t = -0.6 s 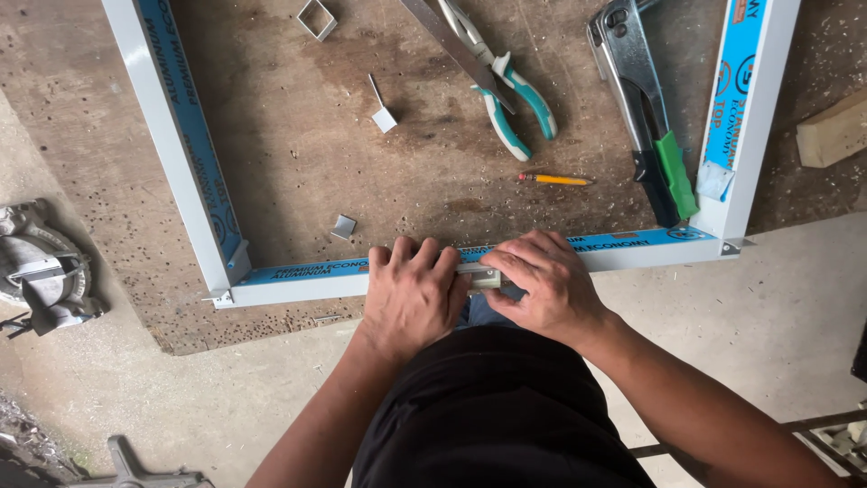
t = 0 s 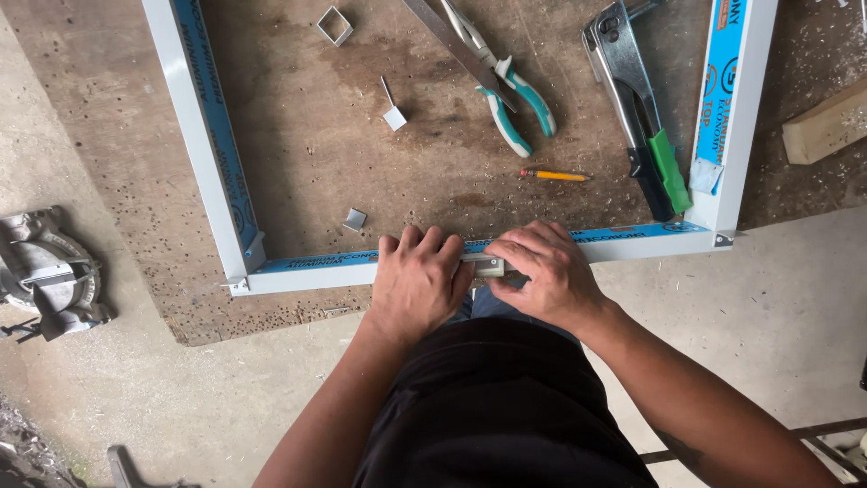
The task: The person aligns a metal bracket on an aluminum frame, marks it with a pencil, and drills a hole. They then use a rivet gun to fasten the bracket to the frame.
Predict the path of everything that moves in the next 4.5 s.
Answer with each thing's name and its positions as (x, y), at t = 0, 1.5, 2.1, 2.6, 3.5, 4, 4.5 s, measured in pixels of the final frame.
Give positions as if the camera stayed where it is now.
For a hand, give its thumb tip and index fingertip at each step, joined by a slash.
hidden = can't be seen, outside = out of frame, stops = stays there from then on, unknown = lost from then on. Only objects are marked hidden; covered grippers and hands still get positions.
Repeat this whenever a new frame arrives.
short rectangular aluminum tube offcut: (488, 268) (560, 163) stops
left hand: (468, 268)/(451, 258) (455, 264)/(458, 261) (467, 269)/(470, 267) (461, 282)/(460, 264) (469, 261)/(469, 252) (473, 260)/(469, 259) (453, 269)/(456, 270)
right hand: (490, 270)/(490, 252) (687, 138)/(742, 98) outside outside unknown

